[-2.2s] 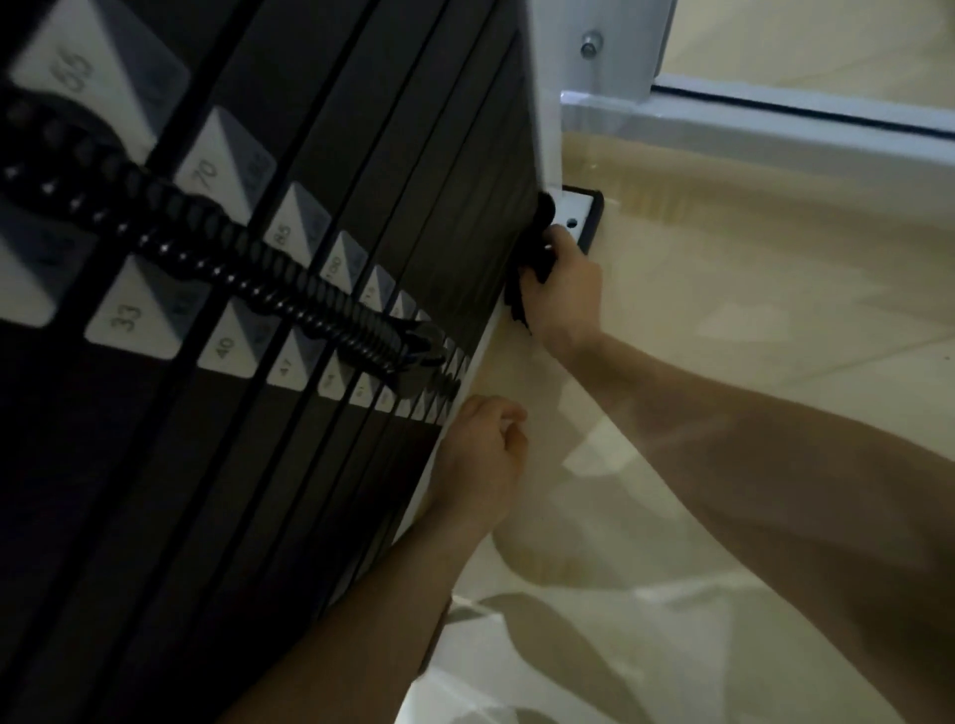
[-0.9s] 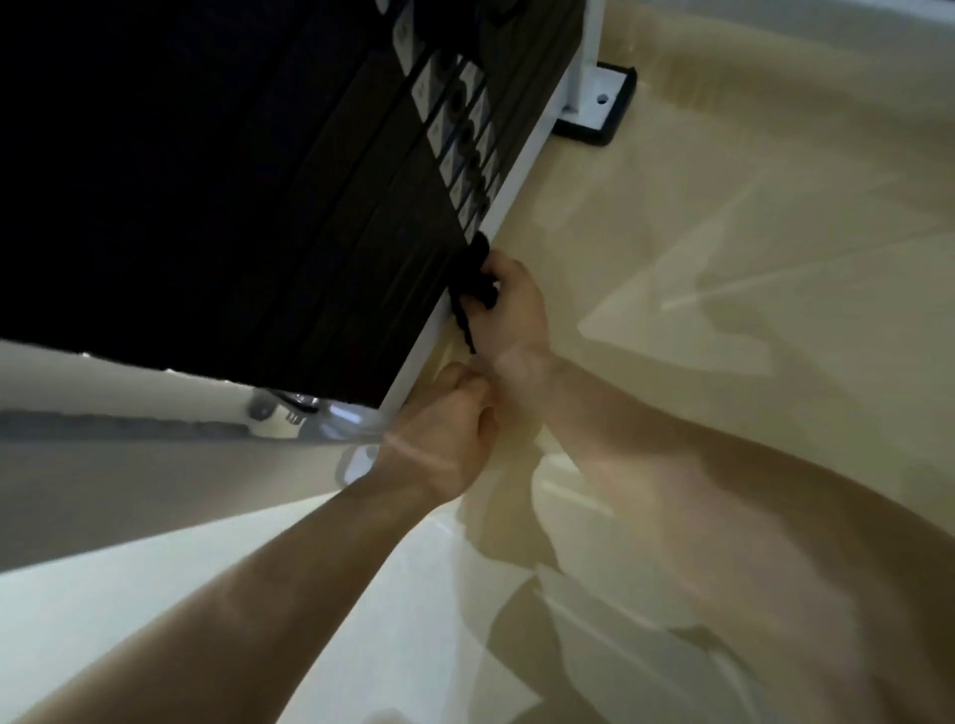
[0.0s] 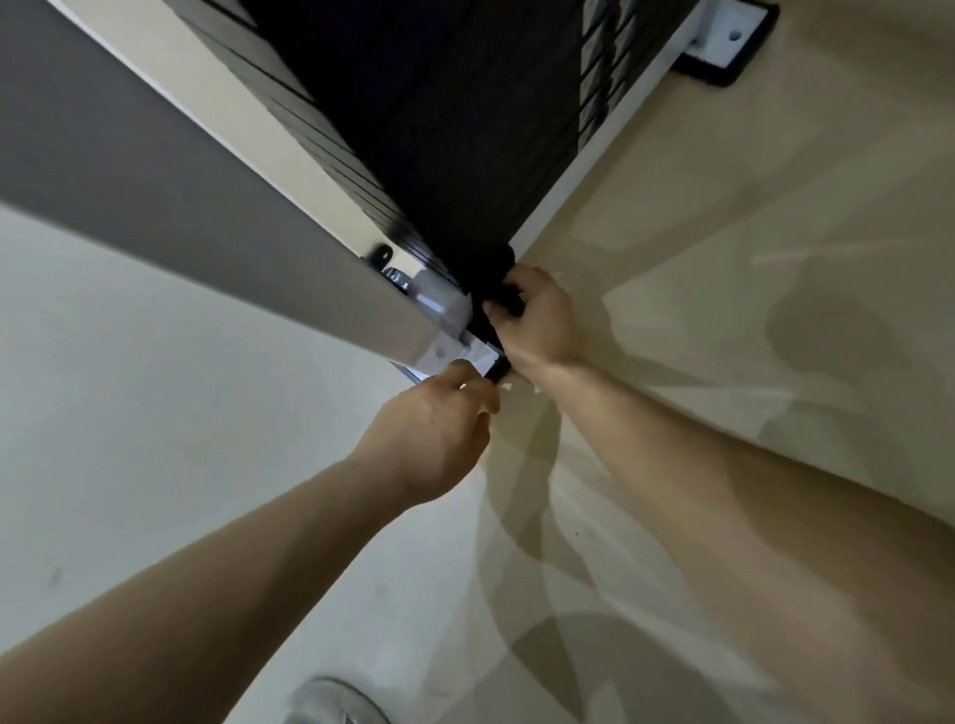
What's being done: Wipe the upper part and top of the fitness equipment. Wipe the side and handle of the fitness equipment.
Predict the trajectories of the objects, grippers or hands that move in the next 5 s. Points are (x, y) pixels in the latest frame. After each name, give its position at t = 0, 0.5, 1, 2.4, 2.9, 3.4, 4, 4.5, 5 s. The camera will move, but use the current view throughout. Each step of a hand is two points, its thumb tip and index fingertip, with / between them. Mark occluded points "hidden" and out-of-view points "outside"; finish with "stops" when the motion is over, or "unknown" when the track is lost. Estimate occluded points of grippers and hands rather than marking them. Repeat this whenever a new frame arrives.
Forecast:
black cleaning cloth: (495, 296) (460, 311) (449, 332) hidden hidden hidden hidden hidden hidden
left hand: (482, 411)/(493, 405) (467, 437)/(479, 428) (452, 476)/(460, 469) unknown
right hand: (489, 303)/(490, 288) (454, 319)/(460, 328) (447, 340)/(447, 347) unknown

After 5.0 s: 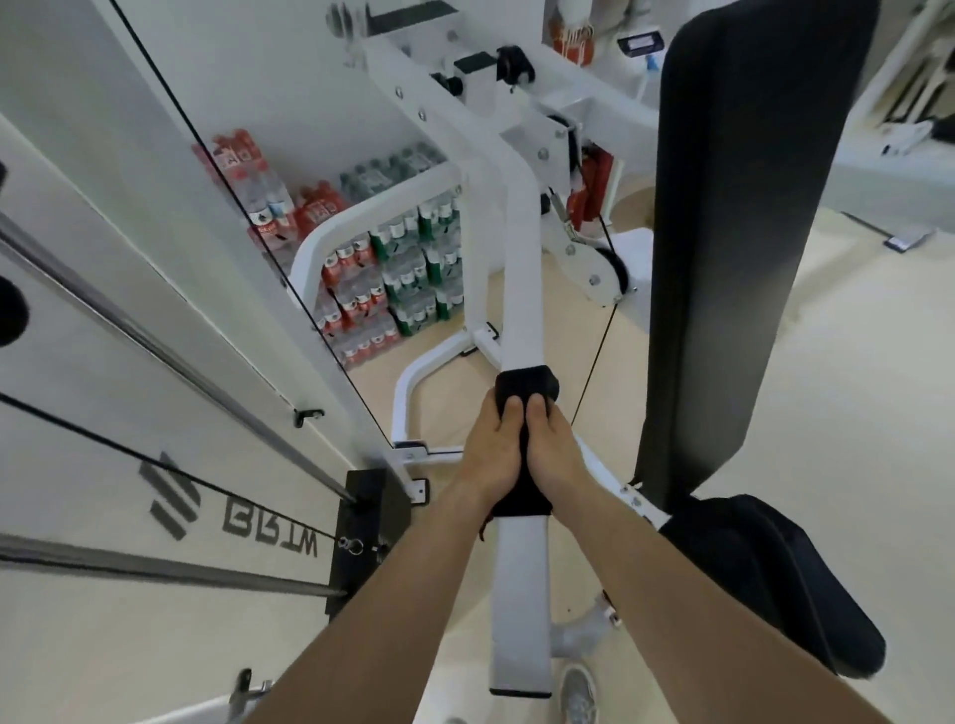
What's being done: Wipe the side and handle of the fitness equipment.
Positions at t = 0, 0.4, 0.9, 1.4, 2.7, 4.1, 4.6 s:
black cleaning cloth: (524, 433) (524, 337) (525, 422) (524, 282) (526, 219) (523, 248) (525, 259)
left hand: (514, 395)/(525, 388) (518, 308)/(526, 316) (514, 379)/(526, 375) (517, 248)/(525, 258) (519, 195)/(518, 198) (520, 229)/(524, 222) (523, 231)/(528, 232)
right hand: (536, 394)/(518, 392) (532, 307)/(515, 318) (533, 377)/(515, 383) (529, 242)/(516, 257) (527, 189)/(516, 200) (529, 213)/(520, 221) (531, 225)/(520, 236)

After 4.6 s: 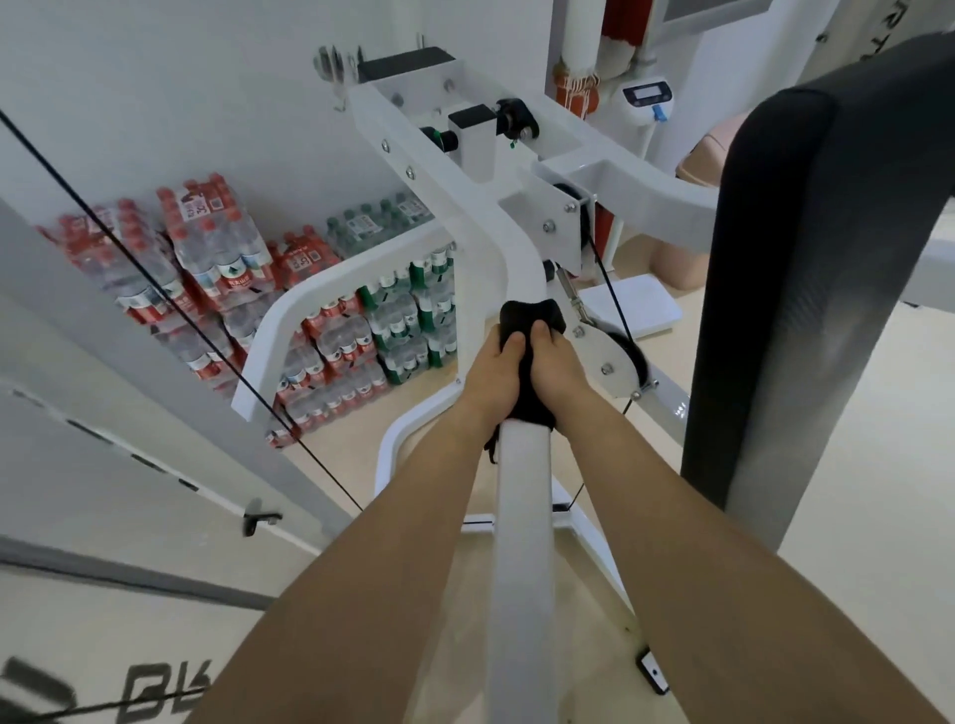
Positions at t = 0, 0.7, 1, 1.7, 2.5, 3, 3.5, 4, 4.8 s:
black cleaning cloth: (528, 363) (526, 544) (522, 468) (521, 635) outside outside outside outside outside
left hand: (527, 335)/(531, 330) (517, 502)/(524, 464) (517, 415)/(529, 392) (515, 602)/(523, 552) outside outside outside outside outside
right hand: (535, 323)/(521, 329) (543, 504)/(524, 477) (526, 406)/(513, 408) (536, 570)/(516, 557) outside outside outside outside outside

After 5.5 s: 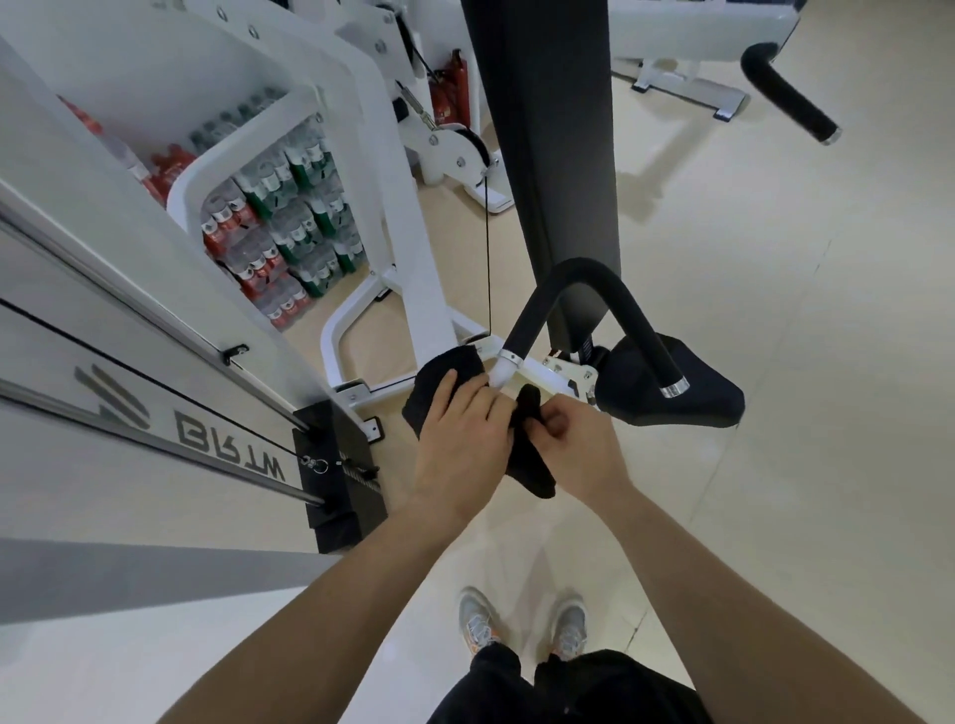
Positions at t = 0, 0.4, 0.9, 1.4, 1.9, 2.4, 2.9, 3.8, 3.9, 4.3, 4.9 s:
black cleaning cloth: (515, 418) (627, 396) (943, 312) outside (949, 65) (889, 2) (768, 15) (740, 27) (729, 27) (674, 30) (753, 23)
left hand: (503, 421)/(503, 414) (632, 386)/(612, 385) outside/(936, 281) outside/(938, 161) (925, 46)/(919, 55) outside outside/(740, 5) (728, 12)/(731, 14) (717, 8)/(718, 15) (666, 2)/(658, 32) outside/(740, 22)
right hand: (531, 422)/(542, 434) (640, 385)/(655, 394) outside outside outside outside outside (731, 10)/(702, 37) (719, 9)/(690, 37) (668, 2)/(650, 36) (745, 6)/(727, 36)

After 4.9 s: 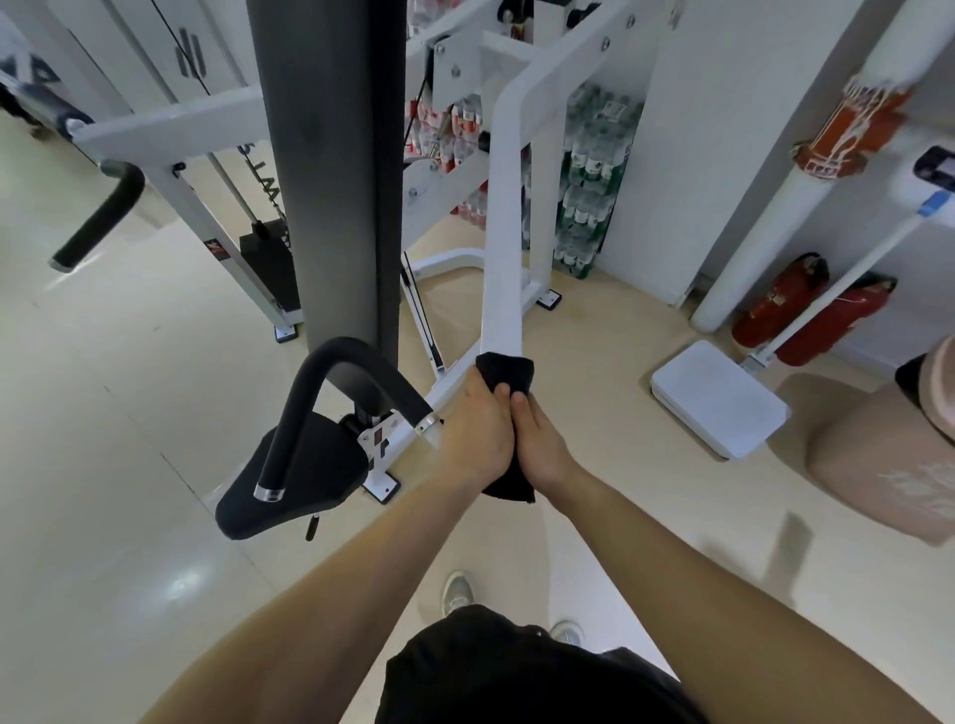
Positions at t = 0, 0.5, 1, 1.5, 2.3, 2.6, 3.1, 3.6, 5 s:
black cleaning cloth: (509, 418) (503, 363) (503, 277) (503, 200) (499, 313) (499, 250) (503, 165) (516, 114) (510, 121)
left hand: (500, 379)/(489, 382) (492, 315)/(495, 337) (494, 231)/(499, 255) (498, 155)/(501, 177) (493, 267)/(501, 285) (495, 205)/(502, 226) (499, 118)/(502, 142) (528, 68)/(528, 94) (503, 96)/(504, 114)
right hand: (516, 387)/(497, 386) (505, 318)/(498, 324) (505, 235)/(497, 246) (506, 158)/(502, 179) (504, 271)/(504, 277) (506, 206)/(502, 216) (510, 124)/(503, 143) (537, 80)/(550, 109) (512, 98)/(535, 111)

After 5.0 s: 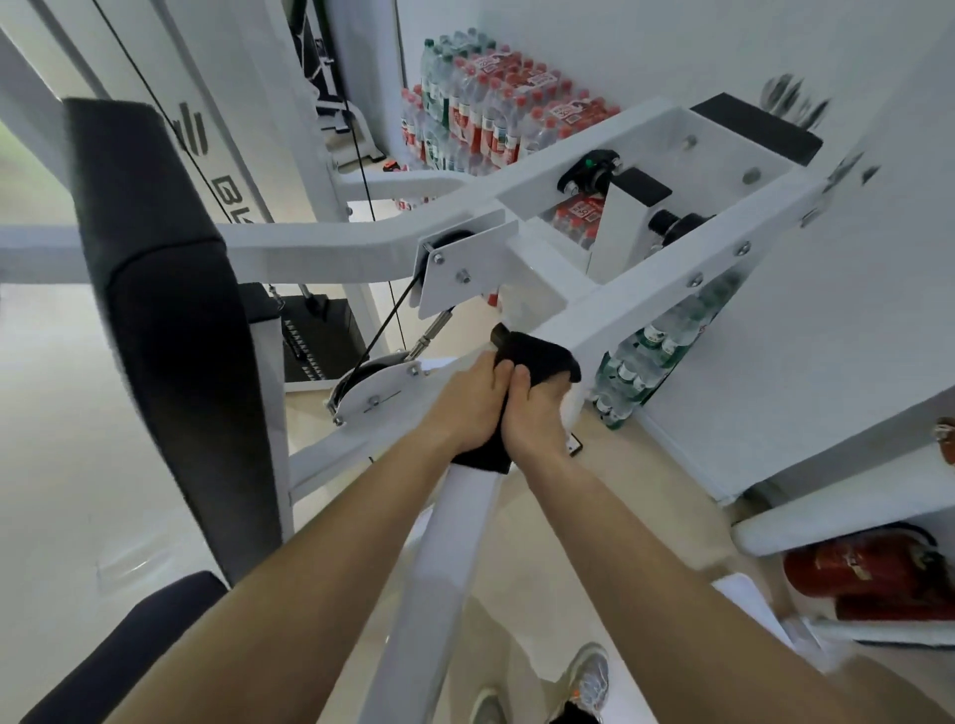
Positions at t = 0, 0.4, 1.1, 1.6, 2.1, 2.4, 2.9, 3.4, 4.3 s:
black cleaning cloth: (510, 391) (533, 374) (551, 283) (548, 273) (576, 295) (566, 290) (582, 290) (653, 273) (684, 256)
left hand: (506, 361)/(504, 379) (523, 357)/(513, 335) (523, 248)/(536, 270) (525, 246)/(523, 269) (571, 279)/(562, 304) (551, 273)/(544, 298) (585, 286)/(550, 305) (663, 273)/(635, 243) (678, 267)/(679, 227)
right hand: (521, 364)/(560, 369) (548, 352)/(595, 318) (529, 245)/(537, 245) (531, 232)/(535, 270) (576, 280)/(574, 288) (556, 263)/(576, 289) (600, 276)/(606, 291) (686, 276)/(689, 265) (678, 282)/(701, 272)

